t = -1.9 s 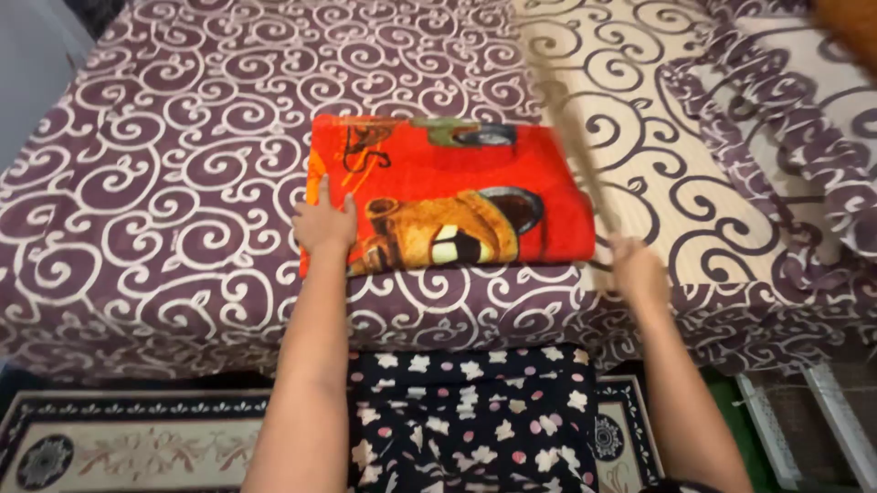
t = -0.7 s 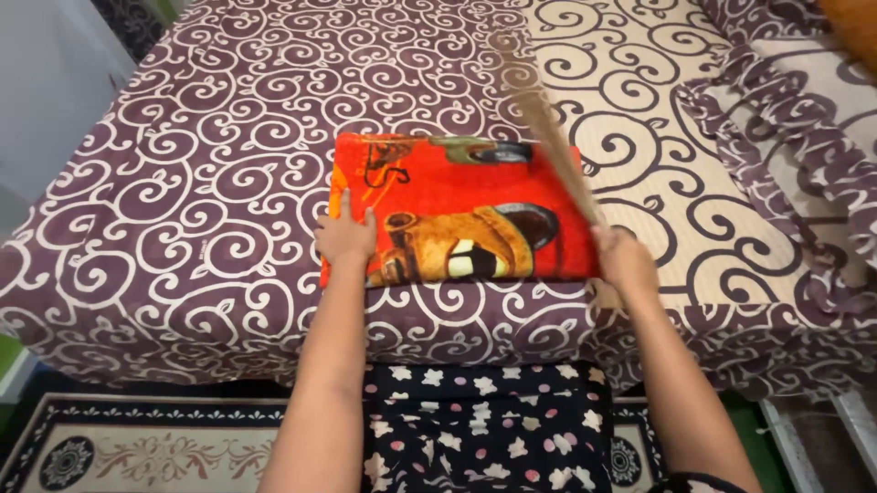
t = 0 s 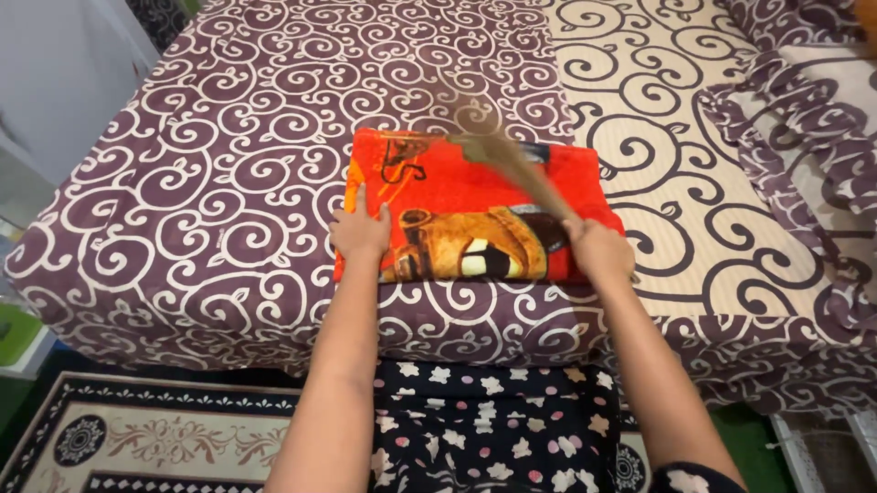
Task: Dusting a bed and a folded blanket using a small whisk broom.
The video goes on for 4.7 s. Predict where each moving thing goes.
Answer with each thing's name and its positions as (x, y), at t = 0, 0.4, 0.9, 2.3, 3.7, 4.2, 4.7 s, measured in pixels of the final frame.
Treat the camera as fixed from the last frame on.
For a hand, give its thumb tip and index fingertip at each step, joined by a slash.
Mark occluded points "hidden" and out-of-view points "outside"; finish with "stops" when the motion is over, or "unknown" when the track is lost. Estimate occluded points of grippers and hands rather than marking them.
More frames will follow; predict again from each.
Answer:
stick whisk broom: (522, 173) (533, 187) (607, 185) (588, 191) (548, 194) (661, 186) (652, 207)
right hand: (564, 223)/(580, 237) (583, 238)/(597, 255) (624, 242)/(631, 264) (653, 263)/(661, 272) (584, 264)/(597, 279) (641, 246)/(647, 259) (640, 256)/(632, 265)

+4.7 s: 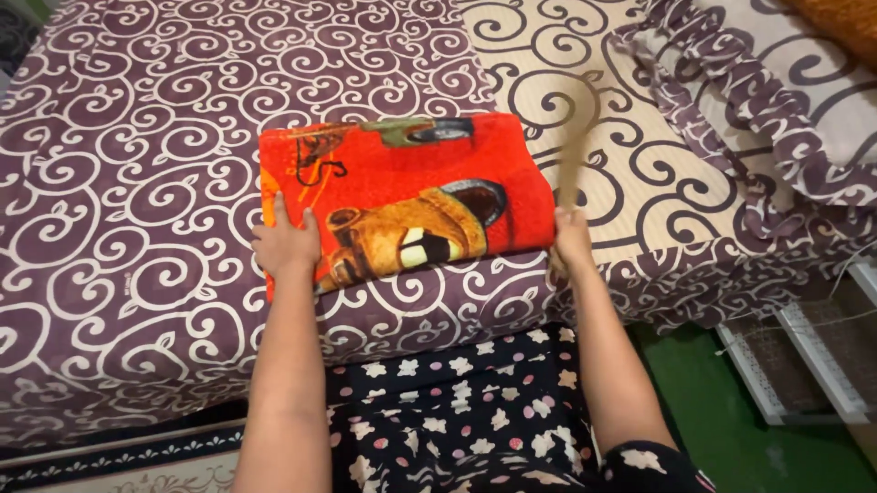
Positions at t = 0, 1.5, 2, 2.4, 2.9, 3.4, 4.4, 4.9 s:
stick whisk broom: (570, 157) (469, 151) (439, 145) (443, 142) (447, 140) (447, 141) (459, 188) (453, 196)
left hand: (310, 211)/(274, 192) (305, 210)/(270, 192) (306, 208)/(270, 188) (306, 208)/(271, 189) (307, 206)/(271, 188) (307, 206)/(270, 187) (292, 209)/(270, 188) (294, 202)/(268, 182)
right hand: (568, 207)/(563, 218) (489, 210)/(492, 222) (484, 194)/(481, 211) (486, 191)/(482, 209) (489, 187)/(483, 207) (492, 187)/(482, 208) (464, 255)/(469, 263) (451, 271)/(454, 275)

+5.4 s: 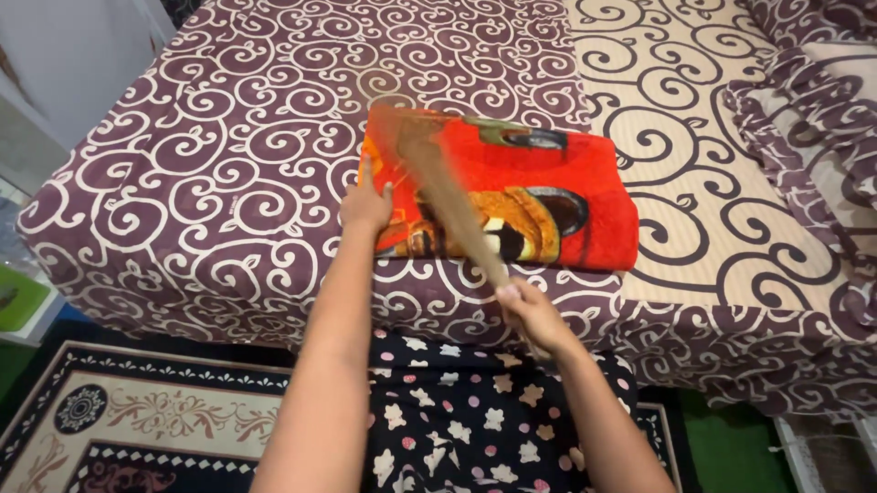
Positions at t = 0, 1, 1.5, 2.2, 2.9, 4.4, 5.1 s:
stick whisk broom: (455, 214) (610, 220) (676, 202) stops
folded red cartoon blanket: (495, 189) (495, 189) (495, 189) (495, 189) (536, 197) (492, 229) (492, 228)
left hand: (390, 185)/(362, 156) (371, 197)/(340, 205) (455, 215)/(439, 184) (380, 270)/(382, 230) (349, 43)/(344, 49) (373, 229)/(363, 207) (379, 225)/(354, 216)
right hand: (512, 284)/(509, 290) (610, 279)/(607, 293) (577, 227)/(594, 200) (575, 296)/(587, 243) (723, 127)/(768, 81) (622, 287)/(640, 291) (626, 264)/(659, 254)

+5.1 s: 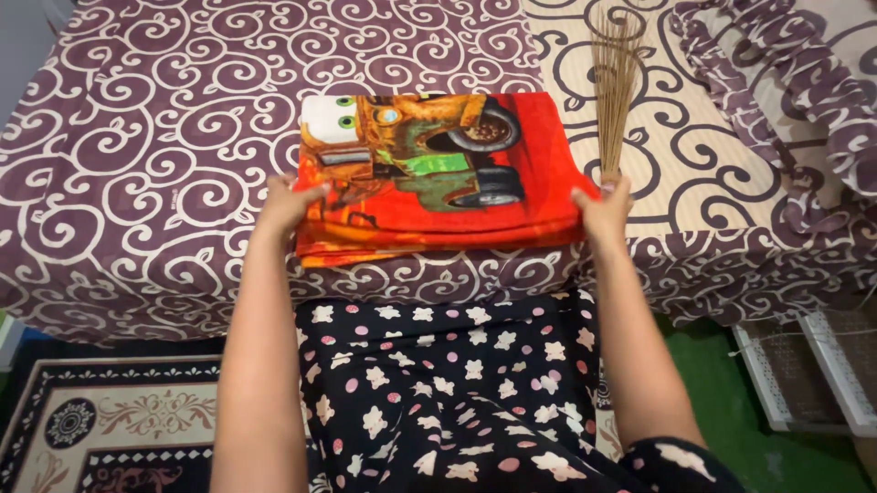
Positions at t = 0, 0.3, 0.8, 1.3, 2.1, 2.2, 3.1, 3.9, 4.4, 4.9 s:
folded red cartoon blanket: (438, 173) (453, 144) (442, 174) (449, 171) (437, 167) (440, 160) (430, 181) (427, 192) stops
left hand: (322, 185)/(294, 181) (291, 92)/(272, 62) (336, 215)/(290, 214) (322, 206)/(325, 223) (318, 198)/(314, 193) (299, 158)/(286, 136) (310, 230)/(295, 203) (398, 162)/(352, 129) (388, 160)/(362, 133) (393, 169)/(369, 144)
right hand: (575, 191)/(605, 177) (637, 88)/(662, 59) (575, 204)/(612, 184) (594, 166)/(608, 155) (564, 181)/(575, 192) (579, 158)/(572, 153) (568, 210)/(564, 195) (488, 139)/(518, 119) (536, 125)/(561, 133) (527, 132)/(539, 113)

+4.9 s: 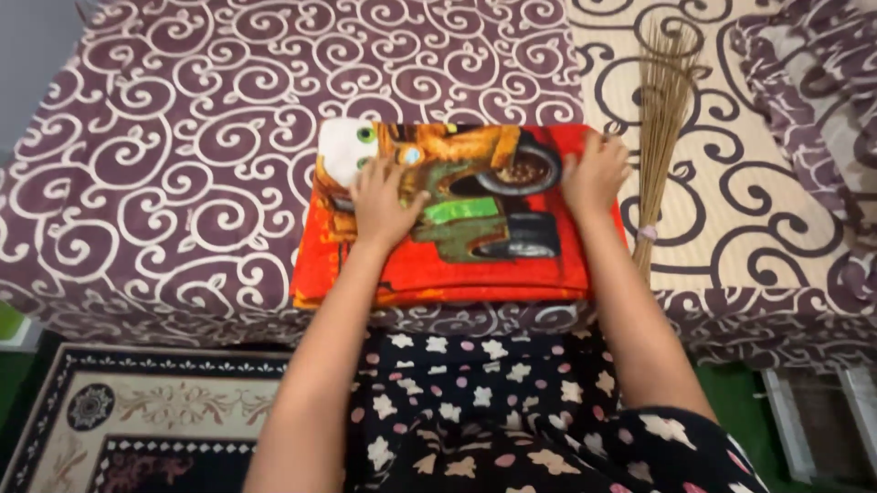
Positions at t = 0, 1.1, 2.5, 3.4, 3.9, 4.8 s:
stick whisk broom: (658, 153) (658, 153) (652, 144) (462, 96) (509, 69) (546, 176)
left hand: (419, 191)/(395, 163) (445, 208)/(432, 167) (371, 156)/(326, 135) (343, 177)/(312, 187) (339, 167)/(310, 176) (346, 172)/(310, 182)
right hand: (566, 156)/(582, 138) (469, 208)/(476, 171) (599, 162)/(628, 155) (518, 145)/(517, 121) (522, 116)/(519, 119) (566, 234)/(562, 238)

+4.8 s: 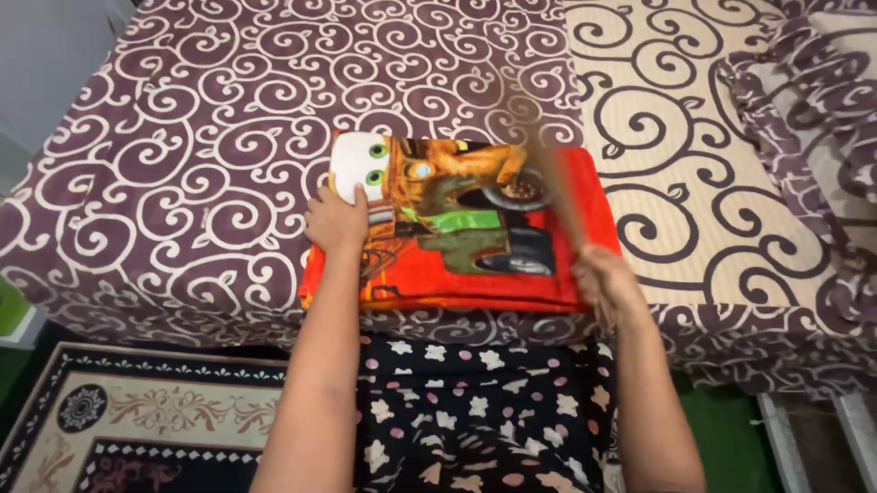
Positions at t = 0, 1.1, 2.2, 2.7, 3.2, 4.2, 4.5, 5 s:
stick whisk broom: (559, 199) (574, 179) (468, 167) (562, 143) (488, 137) (501, 146) stops
left hand: (361, 187)/(326, 195) (506, 298)/(504, 287) (445, 215)/(427, 178) (444, 217)/(426, 181) (445, 216)/(425, 178) (446, 213)/(429, 180) (446, 211)/(429, 179) (453, 204)/(430, 171)
right hand: (575, 255)/(570, 258) (574, 248)/(573, 240) (506, 226)/(511, 210) (576, 192)/(590, 196) (526, 209)/(543, 201) stops

